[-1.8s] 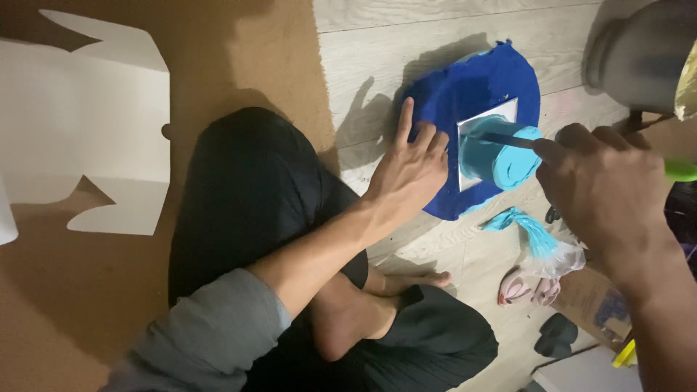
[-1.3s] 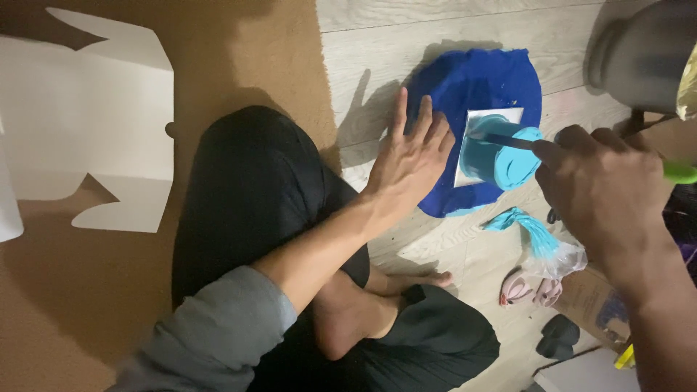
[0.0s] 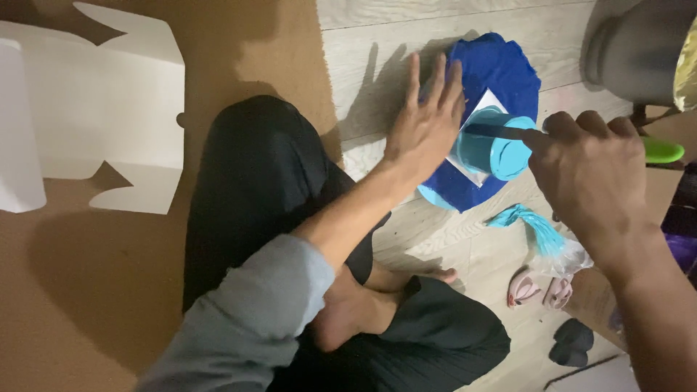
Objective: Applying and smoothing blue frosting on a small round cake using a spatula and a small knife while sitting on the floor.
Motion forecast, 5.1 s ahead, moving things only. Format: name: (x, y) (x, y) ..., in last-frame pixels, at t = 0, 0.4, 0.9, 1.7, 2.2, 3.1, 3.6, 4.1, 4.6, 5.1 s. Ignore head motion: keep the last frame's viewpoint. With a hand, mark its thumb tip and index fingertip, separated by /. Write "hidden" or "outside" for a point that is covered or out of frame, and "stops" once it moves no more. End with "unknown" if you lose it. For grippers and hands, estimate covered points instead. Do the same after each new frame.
green-handled spatula knife: (534, 136) (546, 125) (540, 132) (532, 134) (530, 129) (530, 135) (535, 124) (525, 131) (522, 134) (515, 145)
left hand: (439, 120)/(457, 87) (430, 207)/(433, 180) (428, 200)/(431, 170) (419, 155)/(426, 124) (419, 192)/(418, 166) (417, 142)/(428, 106) (413, 182)/(418, 154) (410, 159)/(418, 128) (415, 140)/(421, 111) (421, 129)/(429, 98)
right hand: (552, 139)/(534, 130) (572, 121)/(554, 120) (562, 127)/(544, 128) (551, 133)/(528, 126) (551, 125)/(531, 121) (553, 133)/(524, 123) (557, 117)/(552, 119) (550, 129)/(521, 120) (546, 128)/(523, 127) (536, 141)/(509, 135)

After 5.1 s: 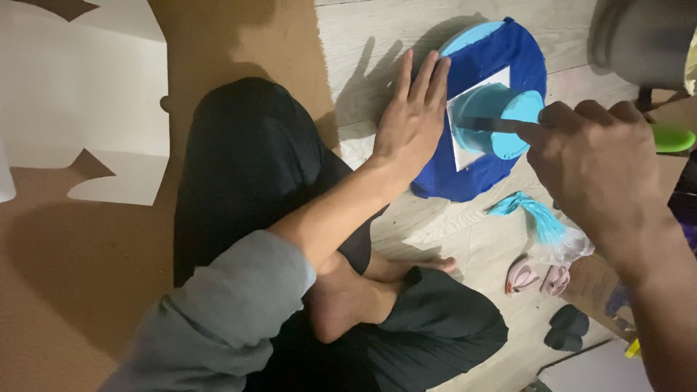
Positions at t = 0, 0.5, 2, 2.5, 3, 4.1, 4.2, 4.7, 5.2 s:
green-handled spatula knife: (528, 128) (538, 234) (498, 310) (488, 329) (501, 318) (630, 102) (618, 97) (597, 101) (596, 96)
turntable covered with dark blue cloth: (477, 109) (497, 117) (497, 117) (497, 117) (497, 117) (495, 115) (493, 113) stops
small blue frosted cake on white board: (501, 122) (532, 123) (532, 123) (532, 123) (532, 123) (524, 127) (525, 125) stops
left hand: (429, 114)/(437, 81) (403, 152)/(416, 104) (524, 303)/(604, 319) (548, 368)/(601, 324) (449, 257)/(495, 218) (452, 154)/(445, 142) stops
right hand: (552, 124)/(522, 118) (546, 250)/(537, 230) (483, 335)/(500, 317) (492, 341)/(495, 312) (503, 333)/(509, 305) (651, 104)/(621, 92) (644, 93)/(611, 90) (628, 91)/(597, 97) (624, 83)/(617, 87)

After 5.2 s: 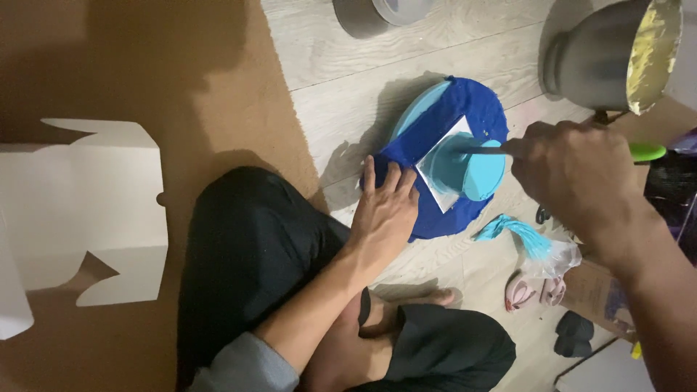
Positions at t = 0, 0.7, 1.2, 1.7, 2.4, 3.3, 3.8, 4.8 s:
green-handled spatula knife: (512, 150) (506, 148) (499, 162) (498, 156) (493, 155) (485, 172) (511, 317) (494, 384)
turntable covered with dark blue cloth: (441, 157) (440, 154) (436, 158) (438, 156) (436, 152) (432, 148) (475, 156) (475, 156)
small blue frosted cake on white board: (467, 167) (465, 164) (464, 163) (467, 163) (467, 161) (464, 158) (515, 164) (515, 164)
piping bag of blue frosting: (527, 233) (527, 233) (527, 233) (527, 233) (527, 233) (527, 233) (527, 233) (527, 254)
left hand: (409, 204)/(402, 195) (405, 202)/(403, 184) (398, 195)/(402, 167) (399, 194)/(398, 172) (397, 190)/(401, 165) (406, 188)/(396, 171) (413, 200)/(421, 171) (510, 260)/(532, 245)
right hand: (529, 140)/(526, 142) (521, 147)/(512, 146) (508, 159)/(491, 158) (518, 156)/(496, 151) (506, 153)/(486, 151) (503, 173)/(475, 162) (528, 339)/(518, 320) (489, 391)/(487, 383)

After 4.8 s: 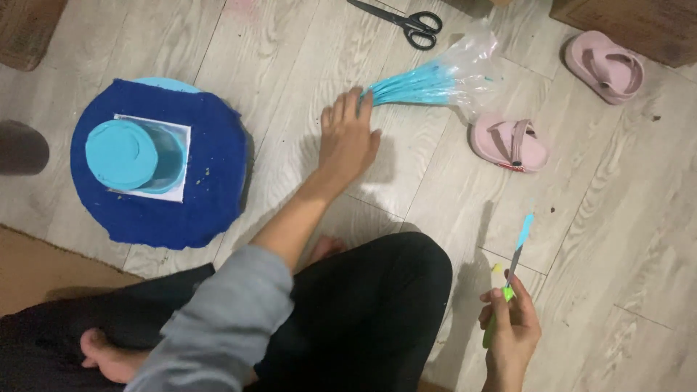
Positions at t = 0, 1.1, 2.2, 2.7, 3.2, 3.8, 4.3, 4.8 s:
green-handled spatula knife: (512, 272) (482, 174) (538, 235) (190, 182) (143, 159) (141, 162) (133, 169) (130, 179)
turntable covered with dark blue cloth: (159, 163) (159, 163) (159, 163) (153, 184) (133, 184) (127, 178) stops
small blue frosted cake on white board: (133, 156) (133, 156) (133, 156) (138, 174) (117, 176) (104, 172) stops
piping bag of blue frosting: (412, 87) (361, 106) (353, 119) stops
left hand: (375, 132)/(369, 93) (433, 132)/(423, 118) (352, 218)/(350, 172) (150, 274)/(136, 246) (138, 265)/(124, 244) (144, 264)/(133, 244) stops
right hand: (496, 290)/(508, 275) (486, 198)/(493, 181) (527, 274)/(527, 256) (204, 204)/(196, 184) (164, 175)/(149, 159) (163, 179)/(148, 162) (156, 187)/(140, 168) (155, 196)/(139, 180)

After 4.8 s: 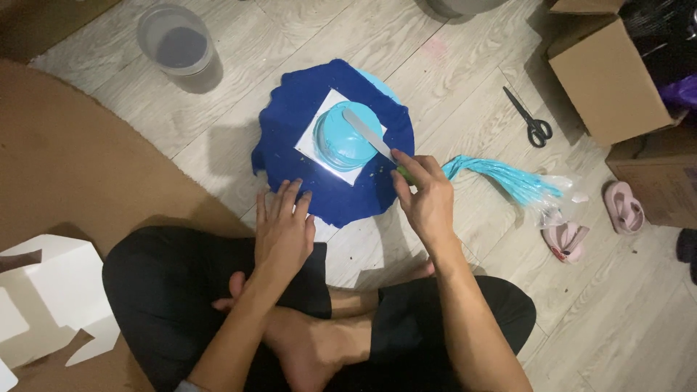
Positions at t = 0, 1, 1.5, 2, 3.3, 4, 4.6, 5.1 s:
green-handled spatula knife: (383, 149) (509, 261) (596, 245) (588, 221) (493, 230) (413, 152) (399, 147) (396, 156)
turntable covered with dark blue cloth: (335, 142) (335, 142) (335, 142) (335, 142) (359, 158) (344, 148) stops
small blue frosted cake on white board: (347, 135) (347, 135) (347, 135) (347, 135) (368, 150) (359, 147) stops
piping bag of blue frosting: (512, 180) (512, 180) (510, 171) (514, 174) (508, 207) stops
left hand: (310, 214)/(310, 194) (325, 241)/(338, 221) (507, 191)/(520, 168) (543, 205)/(565, 189) (368, 248)/(356, 217) (343, 226)/(319, 200) stops
right hand: (395, 171)/(392, 153) (501, 309)/(517, 271) (601, 266)/(606, 251) (592, 234)/(592, 221) (500, 248)/(493, 231) (420, 176)/(415, 156) (413, 173)/(407, 153) (409, 178)/(402, 158)

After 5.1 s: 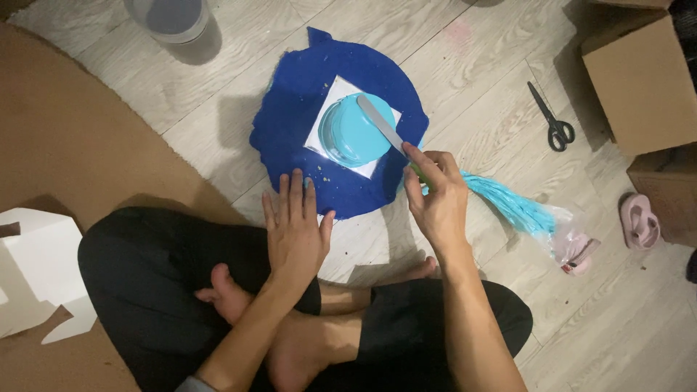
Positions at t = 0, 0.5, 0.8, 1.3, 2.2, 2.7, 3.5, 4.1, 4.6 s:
green-handled spatula knife: (396, 142) (376, 206) (485, 264) (601, 292) (635, 350) (571, 305) (434, 152) (431, 144) (426, 146)
turntable covered with dark blue cloth: (339, 128) (348, 127) (363, 125) (363, 125) (363, 125) (374, 142) (362, 134) stops
small blue frosted cake on white board: (357, 130) (367, 128) (387, 124) (387, 124) (387, 124) (392, 143) (375, 143) stops
piping bag of blue frosting: (512, 205) (512, 205) (512, 205) (504, 196) (507, 195) (524, 217) stops
left hand: (334, 210)/(311, 183) (336, 215)/(316, 185) (351, 261)/(359, 237) (511, 237)/(536, 216) (553, 234)/(589, 217) (385, 250)/(374, 214) (339, 217)/(313, 185) stops
right hand: (409, 167)/(404, 145) (387, 221)/(373, 205) (489, 302)/(488, 273) (603, 316)/(610, 300) (639, 384)/(652, 368) (563, 325)/(567, 300) (440, 178)/(440, 156) (444, 165)/(439, 146) (440, 168)/(434, 149)

